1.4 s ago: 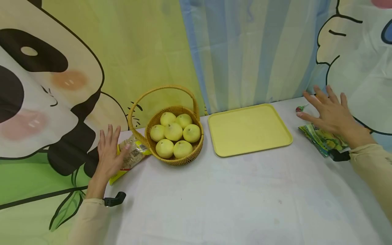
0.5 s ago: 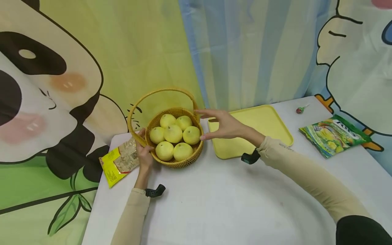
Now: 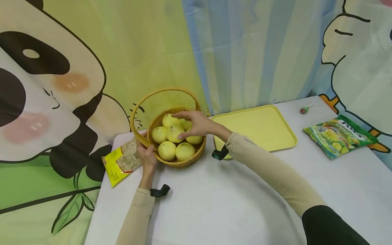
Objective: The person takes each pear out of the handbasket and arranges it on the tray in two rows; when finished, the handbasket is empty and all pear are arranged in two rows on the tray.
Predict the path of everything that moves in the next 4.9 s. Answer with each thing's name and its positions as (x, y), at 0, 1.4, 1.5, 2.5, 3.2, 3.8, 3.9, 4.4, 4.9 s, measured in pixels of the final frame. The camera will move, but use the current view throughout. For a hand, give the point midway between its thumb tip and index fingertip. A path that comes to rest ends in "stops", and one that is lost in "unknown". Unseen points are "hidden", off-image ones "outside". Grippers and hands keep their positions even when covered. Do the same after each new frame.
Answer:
yellow-green pear: (175, 133) (180, 125) (183, 124) (218, 115) stops
right hand: (173, 127) (176, 126) (178, 125) (213, 112) (215, 113) (214, 111) (213, 109) (193, 123) (185, 137)

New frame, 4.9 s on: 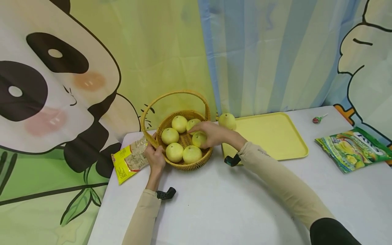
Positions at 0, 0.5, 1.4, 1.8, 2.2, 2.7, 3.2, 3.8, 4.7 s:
yellow-green pear: (200, 139) (199, 139) (207, 132) (227, 119) (242, 114) (244, 119) stops
right hand: (193, 140) (194, 142) (199, 132) (221, 116) (237, 111) (239, 115) (241, 114) (232, 107) (186, 140)

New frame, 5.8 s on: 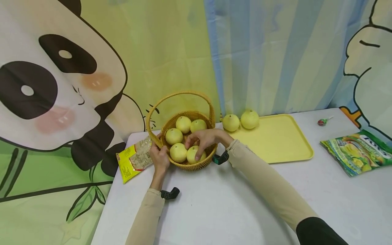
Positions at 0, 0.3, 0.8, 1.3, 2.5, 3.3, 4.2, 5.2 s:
yellow-green pear: (196, 154) (195, 148) (215, 133) (251, 125) (268, 119) stops
right hand: (190, 155) (189, 149) (209, 131) (246, 121) (266, 113) (260, 104) (192, 131) (172, 145)

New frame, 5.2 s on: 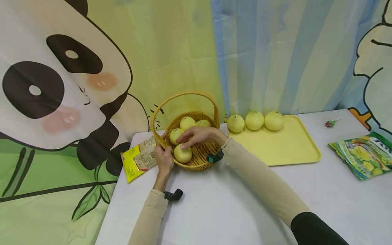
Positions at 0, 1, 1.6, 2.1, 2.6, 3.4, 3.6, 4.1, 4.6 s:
yellow-green pear: (183, 153) (191, 148) (227, 133) (268, 124) (296, 116) (294, 119) stops
right hand: (177, 145) (185, 149) (223, 131) (265, 122) (294, 112) (291, 114) (290, 113) (290, 111) (274, 104)

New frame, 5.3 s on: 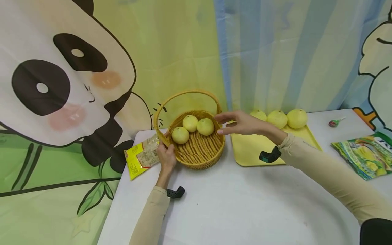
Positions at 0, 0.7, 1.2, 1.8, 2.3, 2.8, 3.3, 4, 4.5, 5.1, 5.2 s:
yellow-green pear: (205, 127) (204, 126) (202, 127) (201, 130) (202, 137) (208, 135) (229, 133) (243, 136) stops
right hand: (216, 125) (198, 123) (197, 128) (195, 131) (195, 134) (201, 133) (225, 131) (240, 132) (239, 133) (238, 130) (236, 128)

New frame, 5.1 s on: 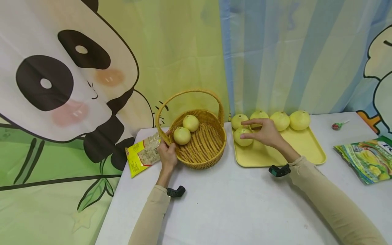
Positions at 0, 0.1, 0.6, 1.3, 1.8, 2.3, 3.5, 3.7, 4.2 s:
yellow-green pear: (182, 135) (182, 135) (182, 135) (182, 135) (182, 138) (185, 145) (224, 130) (240, 126) (264, 127)
right hand: (240, 130) (238, 128) (210, 130) (181, 127) (177, 134) (180, 144) (219, 126) (235, 122) (262, 122)

